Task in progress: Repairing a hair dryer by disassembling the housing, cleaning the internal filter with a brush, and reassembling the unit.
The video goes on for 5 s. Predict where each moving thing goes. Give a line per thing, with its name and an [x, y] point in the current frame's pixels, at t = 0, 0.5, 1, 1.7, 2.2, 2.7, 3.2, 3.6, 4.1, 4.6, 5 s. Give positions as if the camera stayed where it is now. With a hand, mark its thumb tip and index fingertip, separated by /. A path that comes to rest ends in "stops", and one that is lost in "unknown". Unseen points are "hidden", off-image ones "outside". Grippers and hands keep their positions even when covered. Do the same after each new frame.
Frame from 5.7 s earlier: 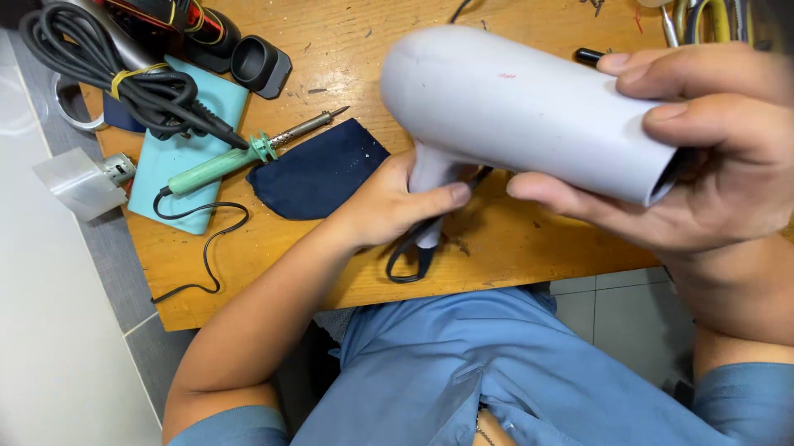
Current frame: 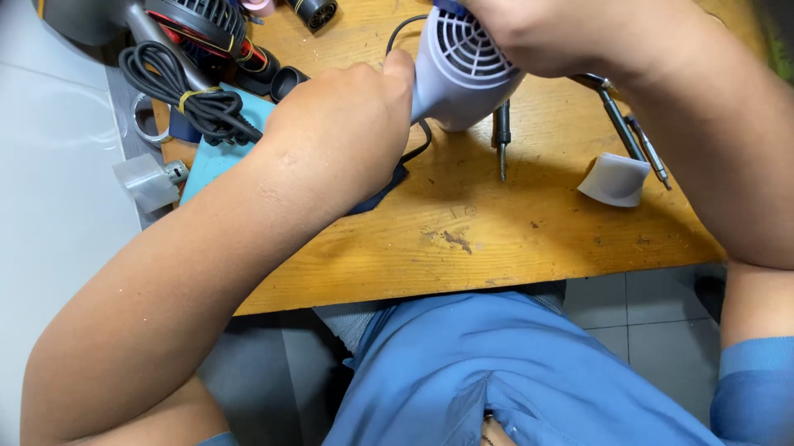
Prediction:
lavender hair dryer: [457, 77] [460, 70] [392, 48] [431, 75] [500, 131] [462, 168] [457, 164] [481, 120] [486, 127] [381, 108] [279, 132]
blue magnetizer block: hidden hidden [698, 36] [576, 91] stops
left hand: [365, 128]/[382, 96] [368, 137]/[379, 106] [384, 122]/[355, 113] [378, 136]/[420, 152] [374, 143]/[395, 103] [408, 144]/[424, 126] [406, 139]/[420, 123] [466, 191]/[406, 166] [446, 174]/[410, 153] [392, 118]/[380, 87] [382, 94]/[393, 61]

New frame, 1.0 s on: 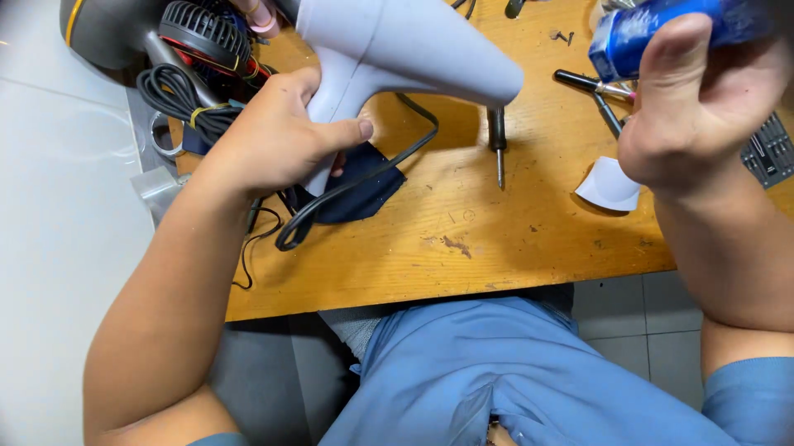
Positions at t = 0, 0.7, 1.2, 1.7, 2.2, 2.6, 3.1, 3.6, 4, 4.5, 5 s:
lavender hair dryer: [378, 56] [417, 81] [490, 133] [449, 166] [442, 159] [466, 120] [470, 128] [372, 113] [271, 138] [194, 97] [203, 100]
blue magnetizer block: [664, 35] [569, 91] stops
left hand: [373, 127]/[346, 119] [369, 140]/[411, 154] [363, 147]/[386, 108] [398, 147]/[415, 130] [397, 142]/[412, 127] [458, 193]/[399, 168] [437, 176]/[402, 156] [383, 123]/[371, 93] [369, 99]/[379, 68] [235, 93]/[308, 81] [285, 84]/[354, 118]
right hand: [681, 15]/outside [575, 115]/[569, 75] [577, 159]/[581, 85] [518, 168]/[522, 138] [510, 167]/[521, 137] [549, 139]/[559, 99] [541, 178]/[562, 125] [576, 155]/[612, 68] [472, 161]/[467, 103] [506, 135]/[505, 124] [492, 189]/[465, 143]

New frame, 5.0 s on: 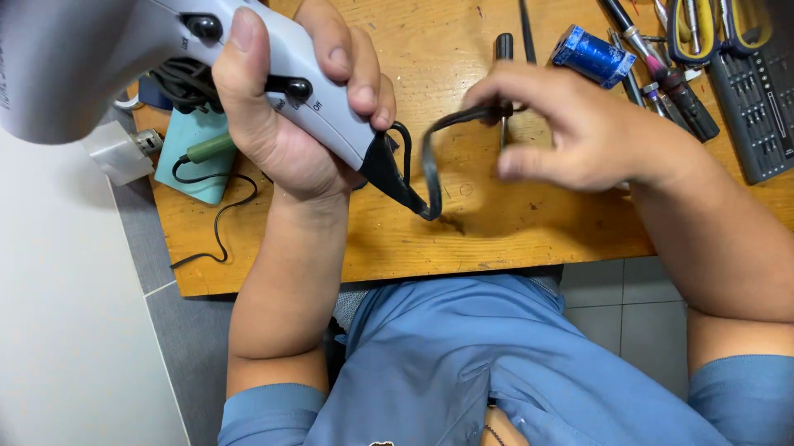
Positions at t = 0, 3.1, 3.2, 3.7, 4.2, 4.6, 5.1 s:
lavender hair dryer: [130, 37] [400, 43] stops
round slotted filter cover: hidden [631, 40] [638, 63] [492, 191] [451, 145] [474, 123] [481, 154]
pink-bristled brush with black handle: [633, 36] [633, 36] [633, 36] [633, 36] [621, 37] [695, 9] [558, 148]
left hand: [244, 22]/[337, 73] [407, 119]/[369, 136] [400, 115]/[367, 102] [499, 212]/[501, 129] [481, 176]/[467, 90] [502, 168]/[464, 74] [508, 194]/[474, 106]
right hand: [496, 166]/[467, 111] [646, 36]/[650, 8] [652, 83]/[670, 4] [525, 186]/[498, 117] [627, 42]/[643, 17] [665, 10]/[673, 11] [540, 167]/[543, 144]

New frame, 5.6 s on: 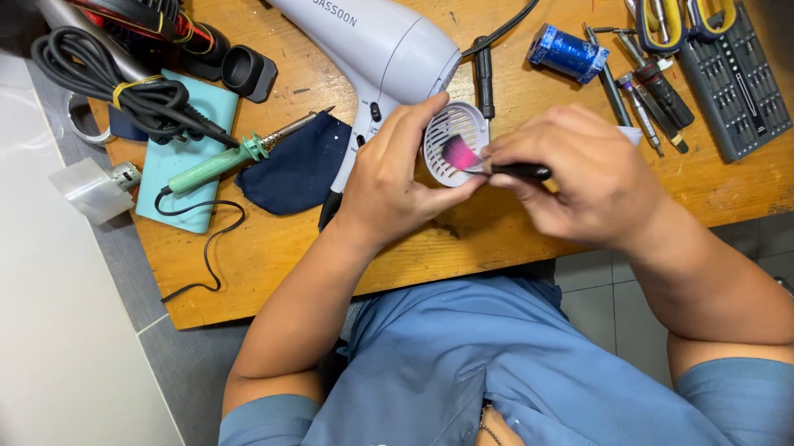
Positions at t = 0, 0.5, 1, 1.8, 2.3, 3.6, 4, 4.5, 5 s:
round slotted filter cover: [455, 145] [454, 149] [444, 156] [431, 143] [432, 158] [419, 161] [401, 153] [405, 155] [424, 157]
pink-bristled brush with black handle: [499, 166] [509, 159] [563, 146] [539, 114] [477, 181] [488, 158] [418, 185] [433, 164] [481, 166]
left hand: [481, 176]/[443, 100] [488, 176]/[436, 103] [488, 199]/[433, 114] [443, 180]/[445, 92] [408, 167]/[456, 119] [398, 159]/[466, 115] [358, 113]/[440, 130] [364, 112]/[451, 115] [398, 130]/[461, 109]
right hand: [495, 181]/[497, 161] [516, 150]/[525, 132] [546, 168]/[561, 144] [527, 140]/[523, 124] [496, 199]/[481, 177] [475, 168]/[484, 141] [423, 198]/[422, 169] [428, 186]/[430, 160] [478, 182]/[480, 161]

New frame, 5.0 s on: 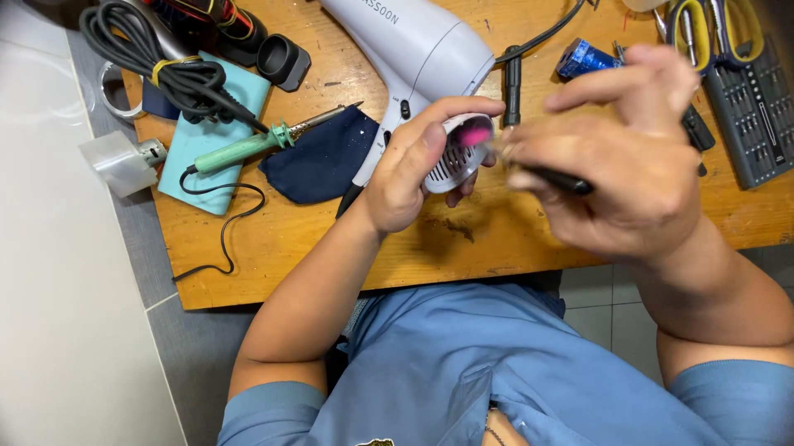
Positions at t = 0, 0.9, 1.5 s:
round slotted filter cover: [455, 152] [479, 130] [485, 163]
pink-bristled brush with black handle: [521, 161] [617, 121] [540, 164]
left hand: [436, 123]/[494, 109] [503, 180]/[459, 63] [501, 209]/[491, 89]
right hand: [510, 179]/[511, 160] [597, 139]/[611, 119] [530, 176]/[523, 154]

